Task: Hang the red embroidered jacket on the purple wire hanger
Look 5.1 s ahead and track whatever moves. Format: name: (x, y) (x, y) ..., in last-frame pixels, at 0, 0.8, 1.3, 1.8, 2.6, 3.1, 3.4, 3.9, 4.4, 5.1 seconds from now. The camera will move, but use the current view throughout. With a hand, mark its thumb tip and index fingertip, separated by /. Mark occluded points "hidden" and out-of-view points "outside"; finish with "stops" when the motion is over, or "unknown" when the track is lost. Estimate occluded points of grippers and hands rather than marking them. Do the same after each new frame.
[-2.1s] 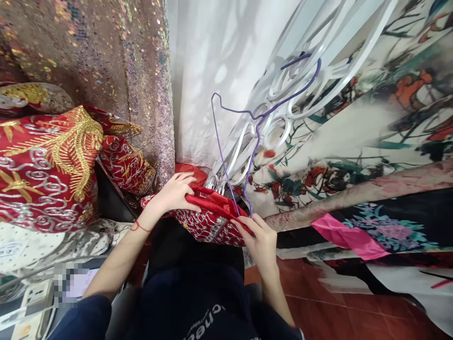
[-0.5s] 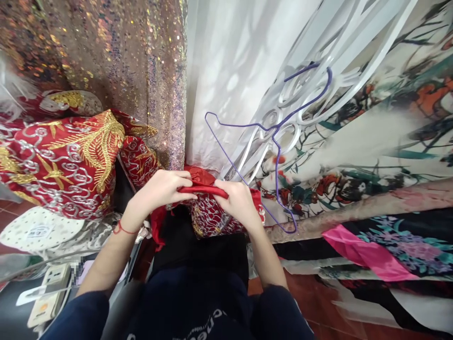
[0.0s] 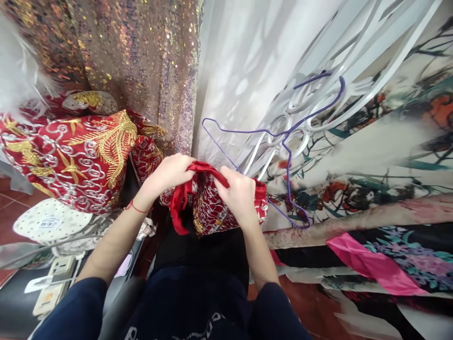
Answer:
red embroidered garment with satin waistband: (211, 200) (194, 134) (159, 133) (54, 164) (66, 169) (53, 164) (54, 187) (180, 199) (206, 208) (207, 205)
left hand: (191, 172)/(191, 175) (154, 53)/(152, 3) (9, 5)/outside outside (29, 209)/(29, 206) (16, 216)/(9, 217) (23, 222)/(13, 216) (142, 205)/(147, 201) (184, 165)/(187, 164) (190, 139)/(196, 136)
right hand: (214, 178)/(218, 182) (156, 178)/(183, 146) (187, 96)/(188, 95) (84, 166)/(42, 136) (89, 178)/(27, 145) (89, 150)/(77, 144) (124, 155)/(138, 166) (223, 199)/(221, 181) (207, 219)/(202, 202) (225, 244)/(218, 233)

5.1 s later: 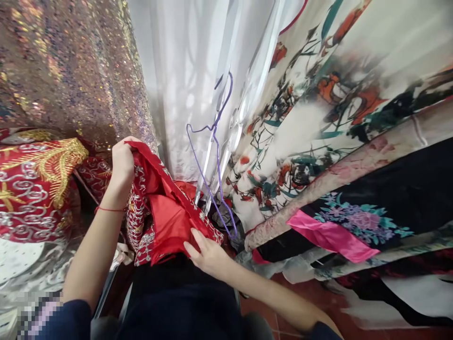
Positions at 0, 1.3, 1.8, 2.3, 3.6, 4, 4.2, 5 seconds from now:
red embroidered garment with satin waistband: (164, 212) (189, 236) (192, 226) (195, 219) (184, 196) (186, 196) (194, 195) (192, 196)
purple wire hanger: (212, 140) (212, 140) (203, 139) (203, 141) (212, 141) (212, 144) (216, 143) (219, 142)
left hand: (136, 149)/(142, 146) (186, 162)/(180, 165) (173, 176)/(166, 176) (173, 184)/(169, 185) (134, 130)/(133, 135) (161, 147)/(162, 140) (170, 153)/(167, 141) (182, 135)/(185, 135)
right hand: (194, 252)/(184, 242) (251, 233)/(246, 239) (261, 206)/(256, 213) (268, 186)/(261, 188) (234, 182)/(233, 184) (241, 185)/(239, 188) (242, 184)/(242, 184) (246, 187)/(241, 186)

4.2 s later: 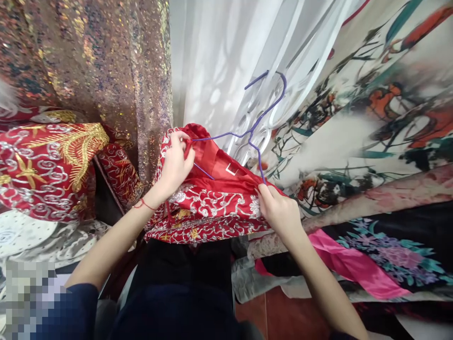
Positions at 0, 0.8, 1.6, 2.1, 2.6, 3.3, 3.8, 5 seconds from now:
red embroidered garment with satin waistband: (209, 196) (206, 197) (211, 194) (212, 204) (214, 205) (217, 209) (219, 208) (222, 201)
purple wire hanger: (244, 146) (242, 144) (242, 143) (247, 145) (250, 146) stops
left hand: (189, 149)/(187, 136) (203, 131)/(204, 132) (197, 130)/(199, 132) (192, 138)/(187, 149) (186, 141)/(182, 155) (183, 148)/(179, 163) (182, 151)/(180, 164) (183, 157)/(181, 170)
right hand: (261, 191)/(260, 192) (265, 196)/(259, 194) (262, 187)/(258, 188) (278, 190)/(275, 188) (222, 213)/(234, 211) (214, 167)/(205, 163) (207, 163)/(197, 161) (184, 209)/(185, 212)

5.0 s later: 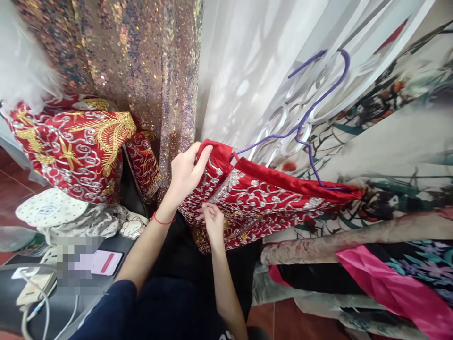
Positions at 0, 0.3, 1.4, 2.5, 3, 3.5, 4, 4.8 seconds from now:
red embroidered garment with satin waistband: (244, 198) (246, 199) (250, 196) (250, 199) (243, 195) (241, 193) (256, 188) (247, 188)
purple wire hanger: (292, 144) (292, 144) (292, 144) (292, 144) (286, 136) (282, 137) (289, 131) (284, 133)
left hand: (209, 147)/(204, 162) (209, 148)/(206, 158) (197, 206)/(198, 212) (198, 206)/(199, 205) (210, 132)/(205, 132) (198, 127)/(196, 138) (205, 125)/(202, 138) (189, 128)/(182, 141)
right hand: (202, 202)/(202, 205) (203, 201)/(201, 206) (201, 198)/(196, 203) (219, 163)/(213, 164) (365, 206)/(352, 198) (334, 206)/(324, 211) (384, 176)/(364, 183) (333, 184)/(334, 170)

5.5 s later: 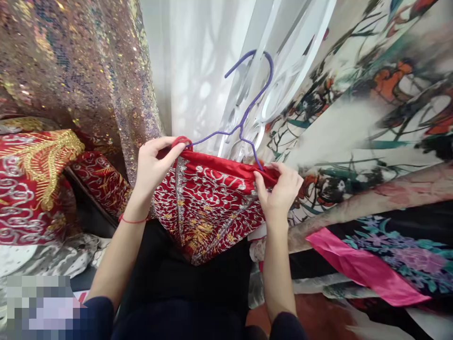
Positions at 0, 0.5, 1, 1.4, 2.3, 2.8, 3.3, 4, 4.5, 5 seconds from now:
red embroidered garment with satin waistband: (211, 203) (211, 202) (219, 200) (219, 199) (218, 196) (219, 197) (218, 198) (217, 197) (215, 198) (210, 198)
left hand: (183, 146)/(185, 146) (161, 212)/(164, 212) (185, 223)/(187, 225) (182, 221)/(183, 224) (148, 211)/(155, 214) (173, 214)/(172, 209) (174, 218)/(172, 219) (175, 230)/(170, 229) (164, 223)/(163, 219) (153, 220)/(154, 215)
right hand: (256, 173)/(266, 167) (242, 217)/(248, 205) (182, 217)/(181, 209) (186, 223)/(188, 220) (195, 219)/(195, 217) (182, 227)/(178, 224) (174, 239)/(166, 241) (174, 219)/(167, 217) (175, 225)/(174, 226) (202, 222)/(207, 213)

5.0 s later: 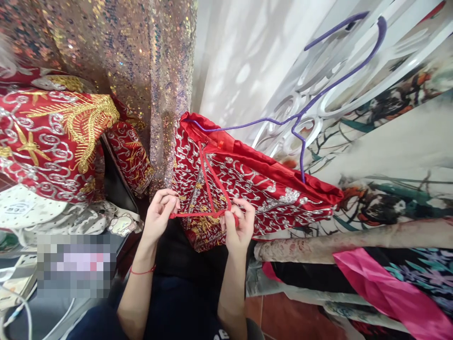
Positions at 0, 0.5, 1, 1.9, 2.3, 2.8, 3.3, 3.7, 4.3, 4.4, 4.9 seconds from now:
red embroidered garment with satin waistband: (237, 189) (236, 189) (233, 194) (236, 197) (238, 197) (238, 201) (237, 199) (237, 197) (235, 196) stops
left hand: (176, 200)/(176, 195) (193, 228)/(190, 226) (151, 162)/(150, 163) (182, 144)/(186, 149) (178, 157)/(185, 161) (199, 170)/(194, 171) (204, 170)/(198, 170) (182, 136)/(180, 138) (175, 128)/(175, 129) (177, 132)/(177, 133) (196, 134)/(196, 117)
right hand: (227, 212)/(232, 203) (232, 210)/(235, 205) (287, 211)/(287, 214) (228, 157)/(220, 154) (235, 162)/(225, 160) (215, 172)/(202, 162) (203, 163)/(199, 163) (231, 155)/(224, 154) (245, 159)/(239, 160) (245, 161)/(238, 160) (240, 158)/(244, 149)

